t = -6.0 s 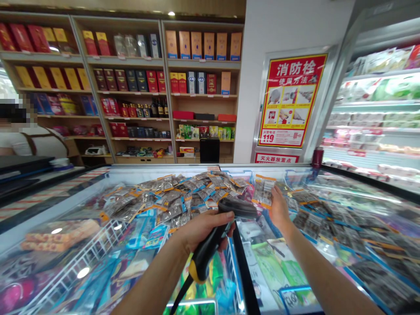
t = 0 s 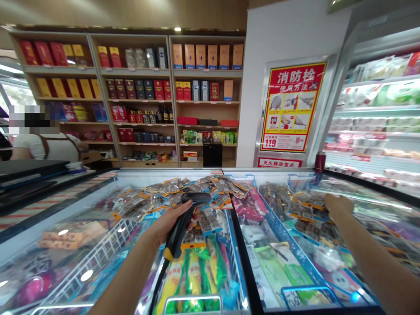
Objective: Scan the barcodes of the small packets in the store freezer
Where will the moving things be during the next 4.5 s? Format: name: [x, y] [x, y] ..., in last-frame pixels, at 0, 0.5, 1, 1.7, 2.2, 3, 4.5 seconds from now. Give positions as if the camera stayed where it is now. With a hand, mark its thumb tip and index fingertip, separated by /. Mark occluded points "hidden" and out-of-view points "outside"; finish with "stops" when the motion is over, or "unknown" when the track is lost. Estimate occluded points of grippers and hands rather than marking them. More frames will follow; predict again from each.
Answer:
black and yellow barcode scanner: [183, 221] [176, 223] [172, 228] [225, 234] [224, 235] [223, 233] [219, 231]
small clear packet with blue edges: hidden [220, 215] [240, 207] [264, 198] [265, 198] [266, 198] [268, 197]
left hand: [193, 202]/[195, 213] [184, 202]/[189, 213] [186, 208]/[188, 218] [241, 220]/[237, 229] [241, 224]/[238, 232] [241, 223]/[237, 227] [237, 225]/[233, 228]

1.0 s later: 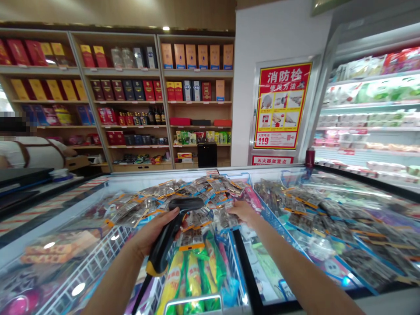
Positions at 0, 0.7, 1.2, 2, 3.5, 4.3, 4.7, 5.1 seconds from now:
black and yellow barcode scanner: [169, 231] [222, 233] [221, 234] [220, 232] [216, 231] [217, 231] [218, 232] [218, 228]
small clear packet with blue edges: [236, 206] [260, 195] [260, 195] [261, 195] [263, 194] stops
left hand: [183, 210]/[185, 220] [237, 218]/[234, 227] [238, 222]/[235, 230] [237, 221]/[234, 225] [234, 223]/[230, 226] [234, 224]/[230, 227] [232, 224]/[232, 226] [228, 216]/[229, 220]

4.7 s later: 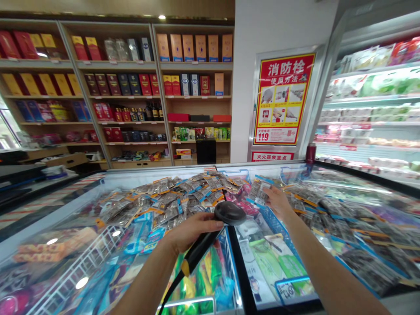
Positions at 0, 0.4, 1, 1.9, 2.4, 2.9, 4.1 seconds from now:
black and yellow barcode scanner: [210, 234] [211, 228] [208, 230] [206, 227] stops
left hand: [225, 225]/[226, 226] [221, 216]/[223, 220] [214, 212]/[217, 230] [214, 212]/[216, 227] stops

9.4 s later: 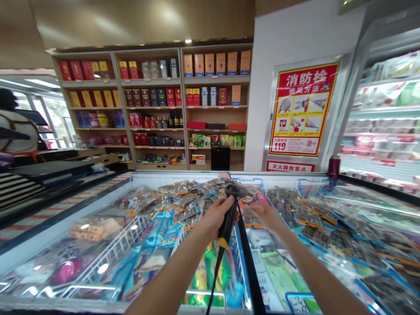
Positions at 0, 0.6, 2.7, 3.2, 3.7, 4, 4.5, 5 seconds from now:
black and yellow barcode scanner: [230, 213] [287, 208] hidden [356, 227] [298, 220] [270, 217] [272, 234] [279, 234]
small clear packet with orange edges: hidden [249, 213] [308, 210] [283, 214] hidden hidden hidden hidden
small clear packet with blue edges: hidden hidden hidden hidden [204, 208] [213, 205] [212, 202] [213, 201]
left hand: [232, 196]/[236, 205] [258, 218]/[247, 210] [302, 211]/[299, 209] [222, 207]/[222, 202] [212, 220]/[205, 208] [213, 206]/[211, 197] [208, 200]/[204, 196] [209, 199]/[205, 196]
right hand: [248, 209]/[245, 208] [283, 197]/[281, 200] unknown

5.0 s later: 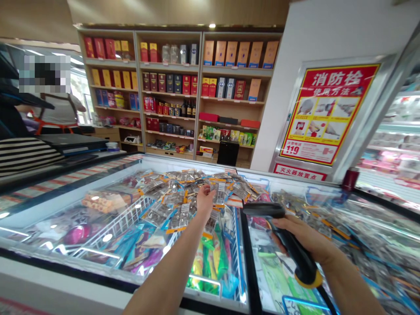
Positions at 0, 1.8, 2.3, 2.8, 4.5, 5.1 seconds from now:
black and yellow barcode scanner: [285, 237] [225, 204] [201, 195] [198, 198] [219, 211] [224, 219]
small clear packet with orange edges: hidden hidden [236, 192] [234, 197] [278, 197] [276, 199]
left hand: [215, 191]/[211, 188] [231, 196]/[238, 202] [202, 185]/[208, 195] [200, 186]/[206, 196] [227, 198]/[227, 212] [235, 206]/[234, 225]
right hand: [271, 221]/[273, 228] [233, 196]/[233, 204] [245, 183]/[243, 184] [240, 193]/[238, 191] [284, 189]/[282, 190] [281, 192]/[279, 190]

